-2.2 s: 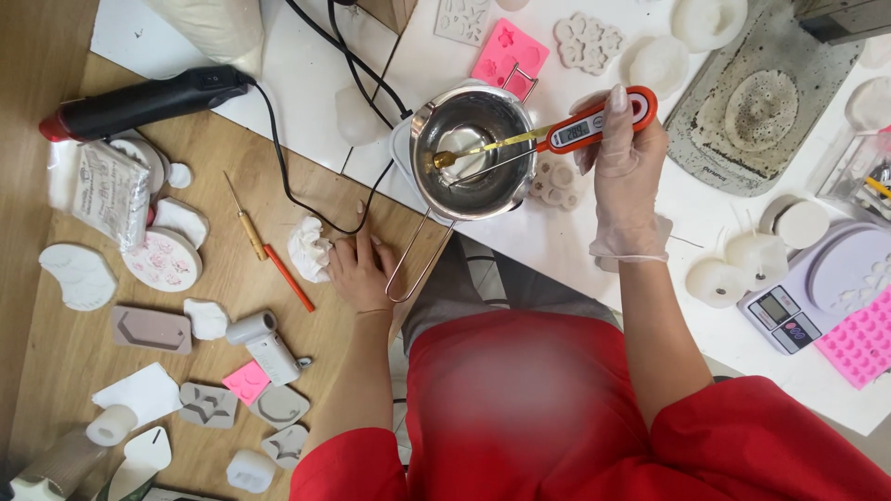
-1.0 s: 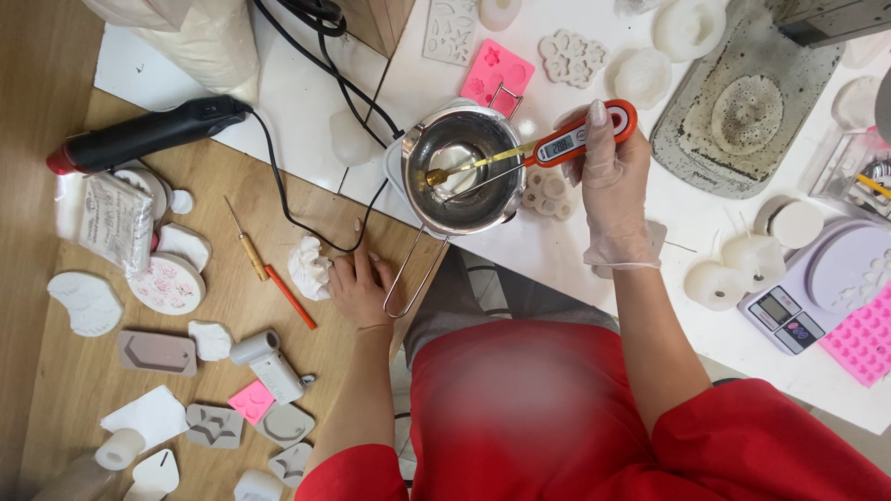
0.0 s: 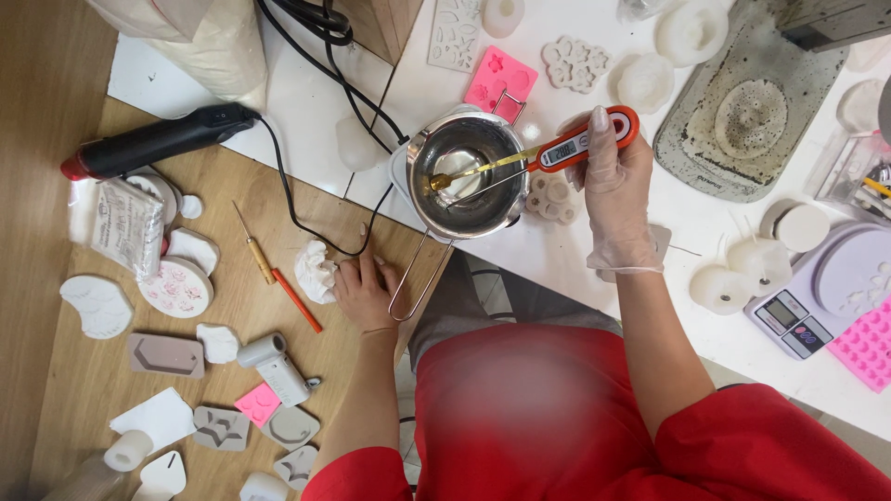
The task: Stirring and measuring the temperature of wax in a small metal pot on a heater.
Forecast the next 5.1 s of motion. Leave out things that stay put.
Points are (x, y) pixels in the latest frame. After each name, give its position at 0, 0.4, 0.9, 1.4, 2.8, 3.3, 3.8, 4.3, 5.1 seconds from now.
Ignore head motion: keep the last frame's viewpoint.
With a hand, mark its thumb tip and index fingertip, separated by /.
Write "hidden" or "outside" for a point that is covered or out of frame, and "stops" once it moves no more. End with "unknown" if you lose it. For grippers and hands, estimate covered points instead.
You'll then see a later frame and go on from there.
red digital probe thermometer: (569, 147) (571, 148) (580, 154) (582, 159) (584, 157) (583, 156) (582, 155) (583, 152) (591, 153)
right hand: (602, 106)/(567, 131) (602, 109)/(567, 131) (614, 116)/(579, 136) (612, 125)/(578, 141) (615, 122)/(582, 139) (613, 121)/(580, 138) (613, 118)/(577, 136) (610, 117)/(578, 135) (620, 116)/(589, 133)

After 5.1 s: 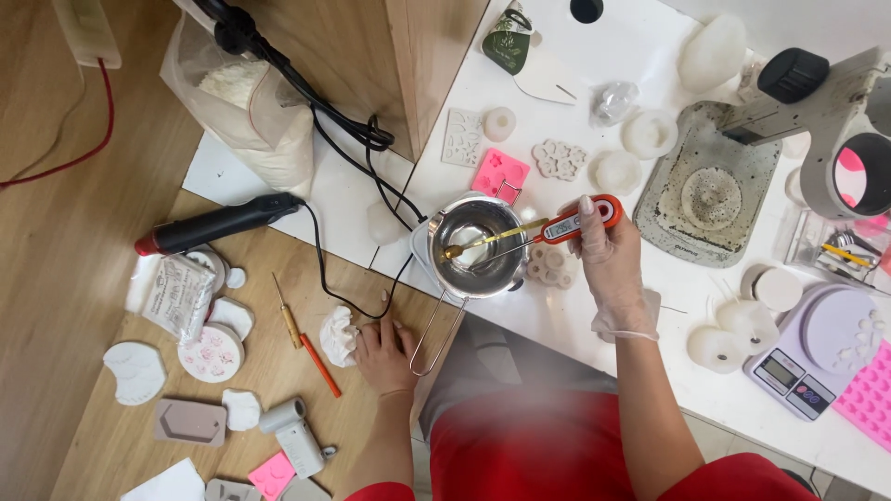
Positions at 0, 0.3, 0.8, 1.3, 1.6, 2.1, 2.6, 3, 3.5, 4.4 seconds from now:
red digital probe thermometer: (568, 225) (565, 226) (560, 228) (562, 224) (563, 225) (562, 226) (566, 223) (567, 223) (569, 220) (613, 235)
left hand: (400, 329)/(392, 309) (400, 327)/(392, 310) (399, 324)/(392, 305) (403, 319)/(393, 300) (403, 320)/(393, 300) (399, 319)/(392, 301) (404, 319)/(394, 302) (403, 316)/(395, 302) (398, 315)/(389, 296) (389, 311)/(382, 293)
right hand: (585, 196)/(565, 211) (579, 198)/(561, 212) (576, 201)/(558, 214) (575, 195)/(557, 211) (577, 197)/(560, 212) (575, 197)/(560, 214) (577, 195)/(563, 212) (579, 197)/(564, 213) (589, 193)/(566, 206) (650, 215)/(616, 220)

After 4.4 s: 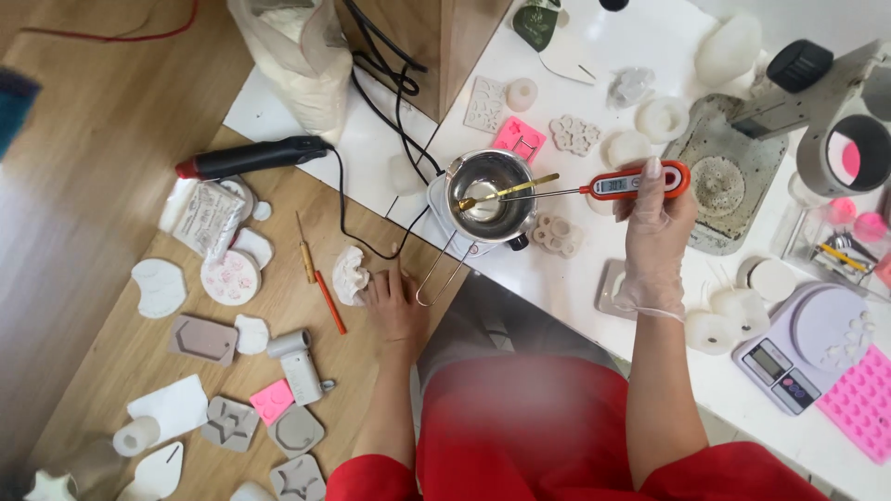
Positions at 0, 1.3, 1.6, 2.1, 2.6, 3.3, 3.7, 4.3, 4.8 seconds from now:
red digital probe thermometer: (622, 184) (682, 175) (685, 183) (679, 197) (667, 208) (638, 216) (688, 220) (686, 177) (752, 161)
crumpled white tissue: (349, 276) (446, 243) (515, 250) (546, 299) (569, 365) (587, 438) (460, 422) (367, 295) (356, 311)
thin red probe cover: (330, 302) (330, 302) (330, 302) (330, 302) (330, 302) (330, 302) (330, 302) (339, 294) (345, 289)
left hand: (404, 276)/(400, 255) (425, 218)/(405, 192) (469, 221)/(448, 189) (519, 263)/(494, 211) (510, 280)/(509, 255) (499, 310)/(499, 293) (450, 333)/(451, 322) (371, 290)/(341, 270) (374, 313)/(353, 303)
right hand: (657, 161)/(626, 172) (804, 165)/(714, 148) (787, 172)/(699, 160) (774, 178)/(700, 171) (751, 177)/(681, 187) (685, 198)/(657, 200) (748, 199)/(705, 202) (729, 176)/(703, 161) (818, 166)/(787, 147)

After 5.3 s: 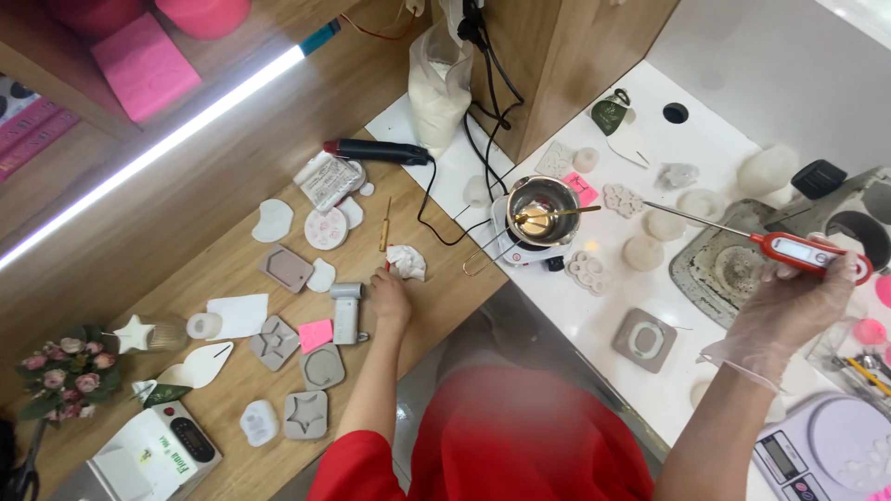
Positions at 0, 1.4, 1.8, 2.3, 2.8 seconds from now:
red digital probe thermometer: (798, 252) (716, 234) (708, 231) (707, 230) (690, 228)
thin red probe cover: (388, 264) (510, 275) (479, 253) (481, 250) (472, 245)
left hand: (391, 275)/(384, 275) (491, 281)/(490, 271) (474, 248)/(487, 257) (476, 244)/(489, 252) (469, 241)/(477, 245)
right hand: (853, 257)/(819, 240) (791, 216)/(737, 206) (785, 221)/(733, 205) (785, 217)/(731, 206) (758, 211)/(721, 200)

